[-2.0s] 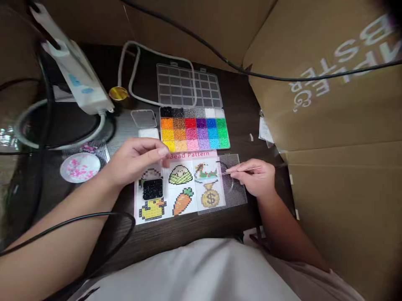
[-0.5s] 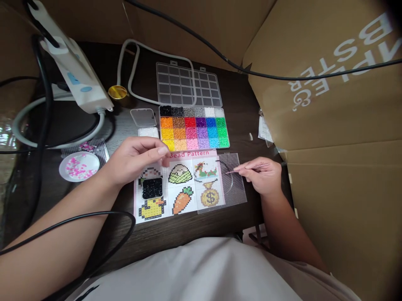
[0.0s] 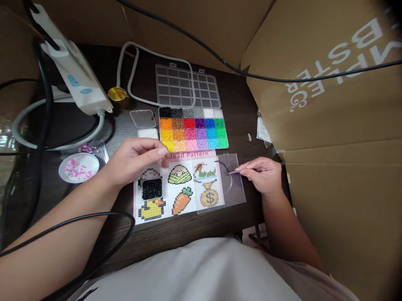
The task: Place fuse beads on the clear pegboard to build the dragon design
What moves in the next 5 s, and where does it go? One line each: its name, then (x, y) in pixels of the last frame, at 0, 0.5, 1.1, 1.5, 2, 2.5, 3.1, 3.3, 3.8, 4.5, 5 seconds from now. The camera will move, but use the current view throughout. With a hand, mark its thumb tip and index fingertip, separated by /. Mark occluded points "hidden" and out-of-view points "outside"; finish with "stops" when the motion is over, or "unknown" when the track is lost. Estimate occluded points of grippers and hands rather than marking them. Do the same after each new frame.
pink tweezers: (246, 171) (247, 170) (247, 169) (250, 164) (257, 161) (247, 202) (246, 198) (246, 200) (244, 201) (240, 194) (243, 190)
right hand: (238, 170)/(247, 171) (238, 170)/(246, 171) (239, 170)/(249, 171) (245, 165)/(252, 165) (250, 161)/(248, 160) (232, 197)/(234, 192) (232, 192)/(236, 186) (235, 192)/(235, 187) (234, 194)/(231, 185) (228, 188)/(225, 186) (229, 187)/(228, 187)

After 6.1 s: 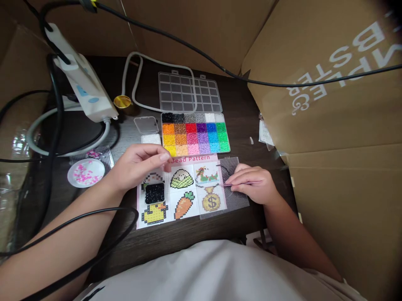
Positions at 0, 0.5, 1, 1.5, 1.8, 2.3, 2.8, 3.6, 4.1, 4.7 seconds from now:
pink tweezers: (242, 183) (242, 183) (245, 182) (256, 181) (256, 180) (255, 179) stops
right hand: (228, 189)/(229, 189) (229, 188)/(229, 189) (236, 186)/(237, 185) (246, 183)/(248, 183) (245, 184)/(247, 184) (244, 183)/(246, 184) (244, 183)/(246, 184) (243, 183)/(246, 183) stops

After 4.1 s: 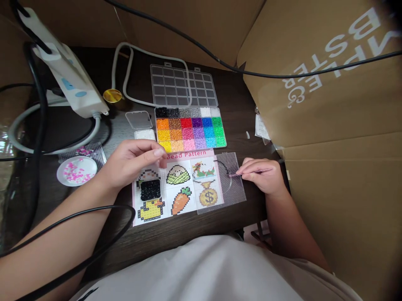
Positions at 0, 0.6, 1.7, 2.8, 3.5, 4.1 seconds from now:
right hand: (239, 176)/(242, 176) (238, 176)/(240, 175) (239, 176)/(241, 177) (240, 174)/(242, 174) (272, 150)/(271, 151) (276, 149)/(274, 152)

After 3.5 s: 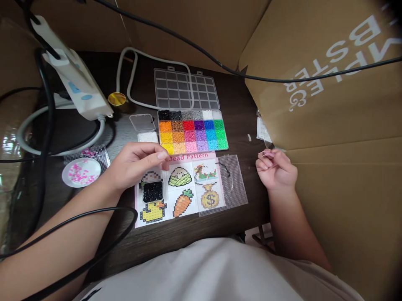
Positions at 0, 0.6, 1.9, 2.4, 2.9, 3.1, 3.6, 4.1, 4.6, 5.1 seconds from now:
pink tweezers: hidden hidden (244, 198) (241, 194) (240, 194) (240, 194) (243, 195) (254, 212) (240, 205) (239, 202)
right hand: (274, 153)/(274, 154) (278, 152)/(277, 155) (232, 196)/(230, 192) (229, 191)/(224, 191) (228, 191)/(223, 190) (228, 191)/(223, 189) (231, 194)/(228, 190) (237, 206)/(244, 204) (227, 192)/(227, 190) (227, 191)/(228, 186)

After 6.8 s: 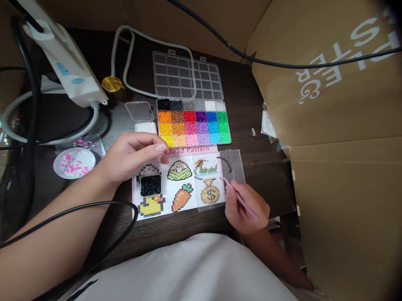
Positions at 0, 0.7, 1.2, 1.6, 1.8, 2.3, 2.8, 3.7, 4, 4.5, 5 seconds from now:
pink tweezers: (242, 200) (261, 189) (260, 187) (259, 187) (260, 187) (260, 187) (259, 188) (255, 190) (254, 191) (247, 195) (246, 191)
right hand: (231, 187)/(231, 183) (248, 178)/(251, 175) (247, 178)/(250, 174) (246, 178)/(250, 172) (246, 178)/(250, 172) (247, 178)/(249, 173) (246, 179)/(249, 174) (244, 180)/(245, 176) (244, 180)/(244, 178) (238, 182)/(237, 182) (237, 182)/(235, 177)

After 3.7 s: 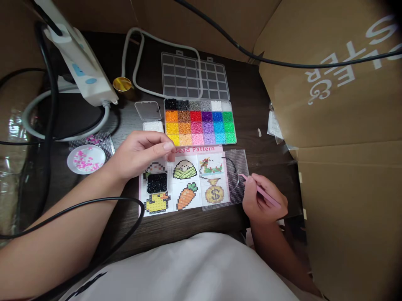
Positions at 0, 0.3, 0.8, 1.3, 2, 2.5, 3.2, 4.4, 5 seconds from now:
pink tweezers: (261, 191) (260, 191) (252, 195) (251, 192) (250, 189) (253, 190) (251, 189) (267, 185) (254, 187)
right hand: (249, 180)/(250, 176) (250, 181)/(250, 178) (243, 182)/(243, 181) (242, 182)/(240, 177) (241, 179)/(239, 176) (243, 180)/(244, 176) (241, 179)/(240, 175) (254, 176)/(257, 171) (244, 179)/(242, 177)

